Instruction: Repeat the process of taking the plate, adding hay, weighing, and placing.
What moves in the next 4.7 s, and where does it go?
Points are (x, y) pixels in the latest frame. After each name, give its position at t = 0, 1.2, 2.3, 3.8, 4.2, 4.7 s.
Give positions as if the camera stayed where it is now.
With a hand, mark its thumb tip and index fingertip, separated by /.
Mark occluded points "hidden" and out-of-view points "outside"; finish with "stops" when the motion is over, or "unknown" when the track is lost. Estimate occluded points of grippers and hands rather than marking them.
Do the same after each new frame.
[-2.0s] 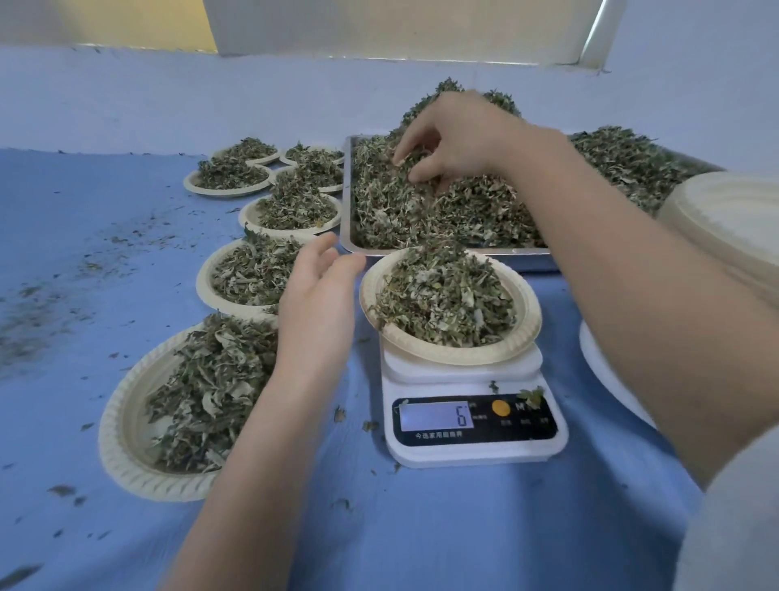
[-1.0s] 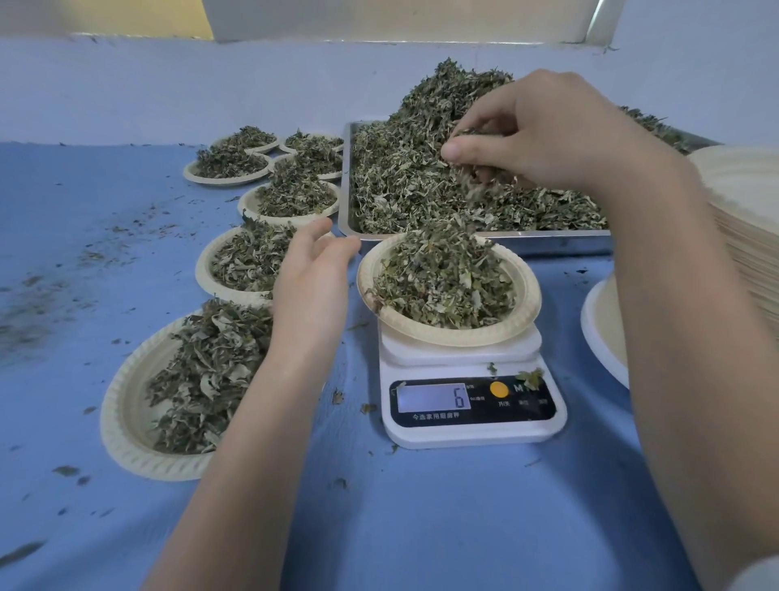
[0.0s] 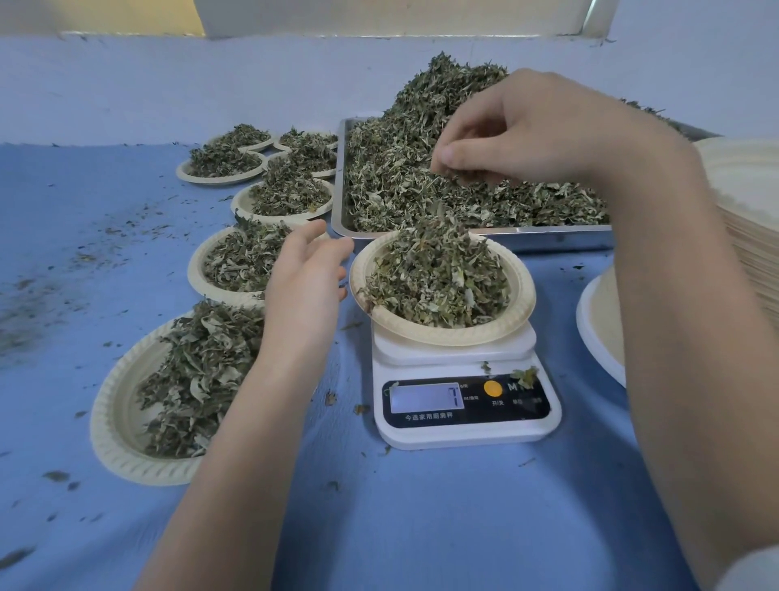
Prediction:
paper plate of dried leaves: (442, 285) (445, 285) (134, 170) (177, 203) stops
paper plate: (749, 183) (749, 183) (749, 183) (749, 183) (778, 221) outside
left hand: (343, 235)/(333, 211) (387, 252)/(351, 227) (56, 189)/(52, 165) (517, 81)/(539, 76) (675, 181)/(697, 172) (690, 115)/(691, 138)
right hand: (439, 151)/(433, 173) (478, 172)/(491, 200) (166, 80)/(196, 127) (516, 6)/(500, 70) outside outside

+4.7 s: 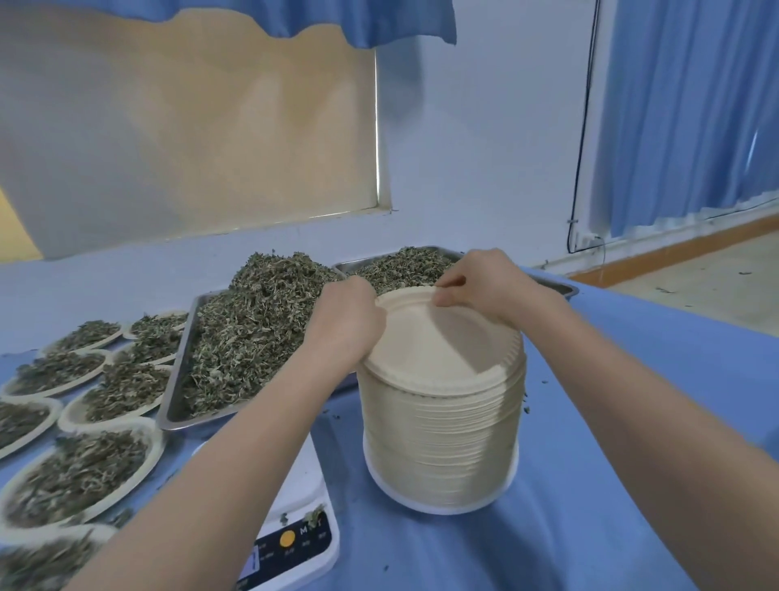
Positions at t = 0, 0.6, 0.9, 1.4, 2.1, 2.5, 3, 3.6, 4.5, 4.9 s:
paper plate: (441, 340) (392, 314) (237, 348) (251, 448) (252, 458) stops
left hand: (368, 306)/(368, 320) (330, 286)/(329, 288) (189, 322)/(164, 331) (181, 455)/(196, 434) (171, 443)/(160, 421) (165, 440)/(158, 411) (171, 441)/(155, 410) (175, 442)/(148, 416) (202, 440)/(163, 405) (225, 383)/(212, 353)
right hand: (431, 300)/(431, 294) (398, 271)/(409, 288) (267, 302)/(282, 307) (292, 387)/(300, 400) (292, 357)/(293, 356) (290, 356)/(286, 354) (308, 415)/(319, 373) (312, 508)/(331, 434) (314, 457)/(324, 401) (250, 360)/(260, 351)

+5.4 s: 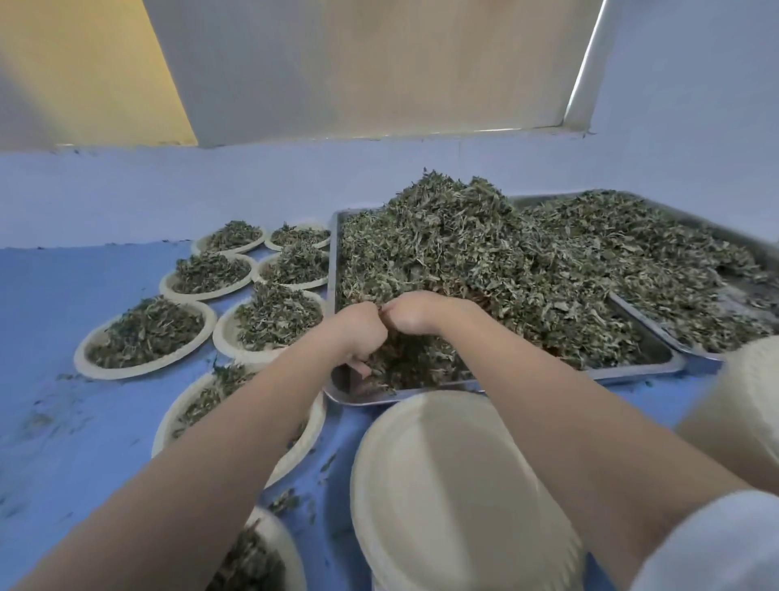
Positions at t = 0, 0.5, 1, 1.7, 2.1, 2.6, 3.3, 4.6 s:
handful of dried leaves: (402, 351) (399, 352) (401, 348) (468, 512) stops
left hand: (365, 338)/(376, 335) (360, 330)/(375, 318) (395, 357)/(400, 357) (397, 472)/(422, 421) (397, 431)/(439, 349) (398, 373)/(441, 303) (379, 343)/(383, 334) (426, 385)/(447, 342)
right hand: (390, 313)/(385, 317) (405, 344)/(420, 327) (402, 372)/(393, 360) (471, 546)/(445, 420) (429, 464)/(441, 341) (438, 338)/(442, 297) (389, 359)/(386, 339) (454, 381)/(436, 348)

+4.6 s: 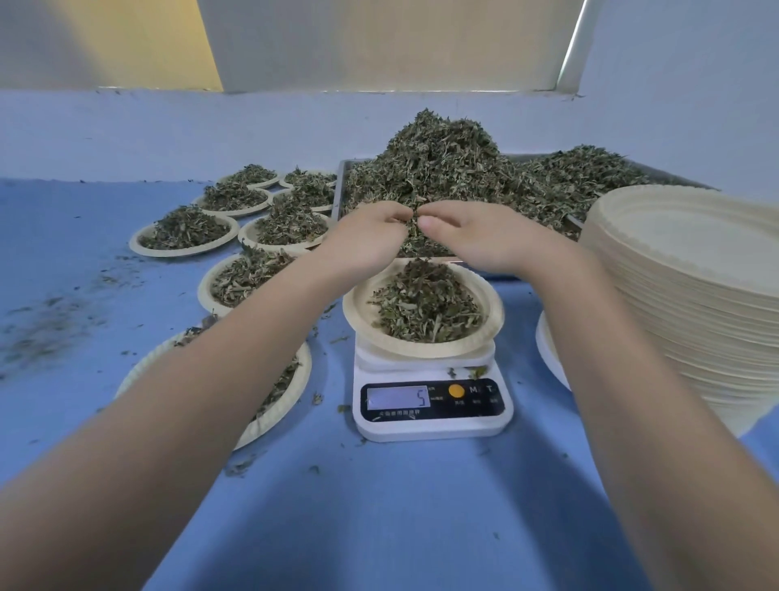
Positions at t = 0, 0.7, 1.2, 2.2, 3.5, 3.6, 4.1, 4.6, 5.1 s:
left hand: (399, 222)/(417, 204) (387, 232)/(395, 207) (367, 238)/(372, 247) (360, 244)/(367, 250) (393, 197)/(399, 195) (388, 196)/(389, 197) (354, 218)/(356, 206) (327, 230)/(327, 222) (351, 238)/(344, 240)
right hand: (417, 215)/(410, 209) (427, 205)/(430, 225) (382, 261)/(393, 257) (369, 259)/(369, 252) (455, 184)/(434, 187) (459, 190)/(438, 193) (475, 212)/(456, 216) (447, 222)/(454, 234) (438, 230)/(456, 232)

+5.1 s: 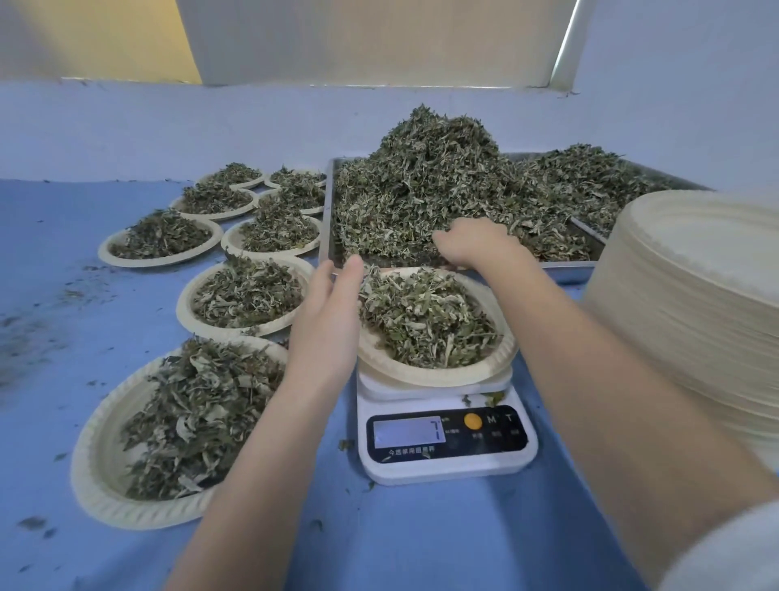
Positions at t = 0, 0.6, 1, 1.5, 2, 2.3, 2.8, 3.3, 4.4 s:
paper plate: (430, 324) (436, 319) (283, 252) (96, 291) (103, 311) (96, 309) stops
paper plate: (718, 246) (718, 246) (718, 246) (718, 246) (718, 246) (718, 246) (718, 246) (737, 260) (741, 187)
left hand: (351, 250)/(342, 249) (375, 257)/(349, 255) (185, 214)/(187, 206) outside/(25, 285) (8, 280)/(2, 281) (76, 193)/(67, 173) (552, 170)/(580, 186) (621, 210)/(661, 197) (652, 113)/(643, 120)
right hand: (440, 235)/(457, 236) (504, 243)/(483, 249) (341, 164)/(336, 183) (78, 203)/(137, 219) (106, 250)/(163, 240) (94, 184)/(138, 179) (601, 140)/(612, 183) (711, 204)/(692, 191) (747, 120)/(715, 125)

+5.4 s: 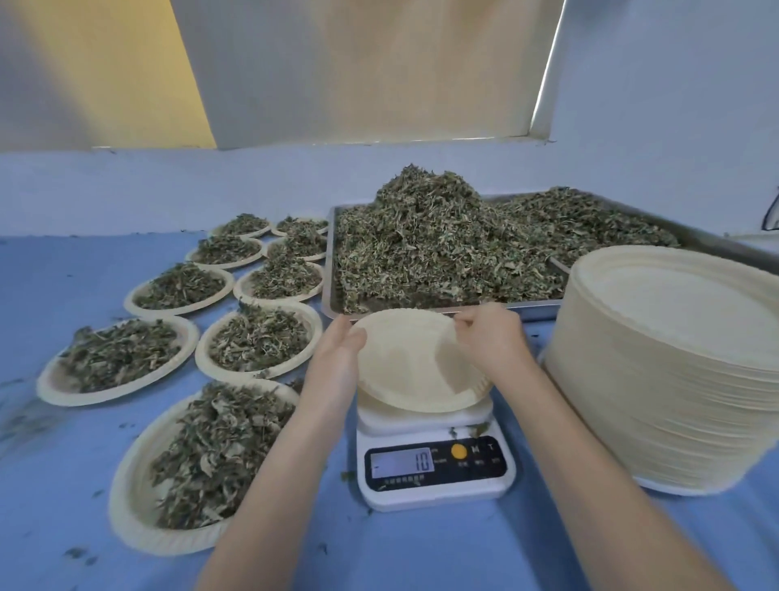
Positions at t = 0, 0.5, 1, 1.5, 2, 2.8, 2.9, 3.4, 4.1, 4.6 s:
handful of dried leaves: hidden hidden hidden hidden hidden hidden hidden (423, 220) (422, 241) (415, 357)
left hand: (363, 324)/(351, 308) (353, 309)/(328, 277) (350, 320)/(333, 277) (360, 325)/(339, 284) (370, 314)/(340, 274) (360, 272)/(364, 248) (366, 274)/(373, 258) (375, 254)/(370, 248) (373, 221)/(380, 251) (363, 254)/(358, 272)
right hand: (469, 323)/(456, 338) (482, 276)/(480, 266) (480, 275)/(463, 273) (488, 432)/(498, 361) (485, 368)/(497, 328) (431, 290)/(452, 276) (417, 284)/(418, 283) (413, 233)/(418, 205) (401, 219)/(406, 197) (373, 269)/(384, 240)

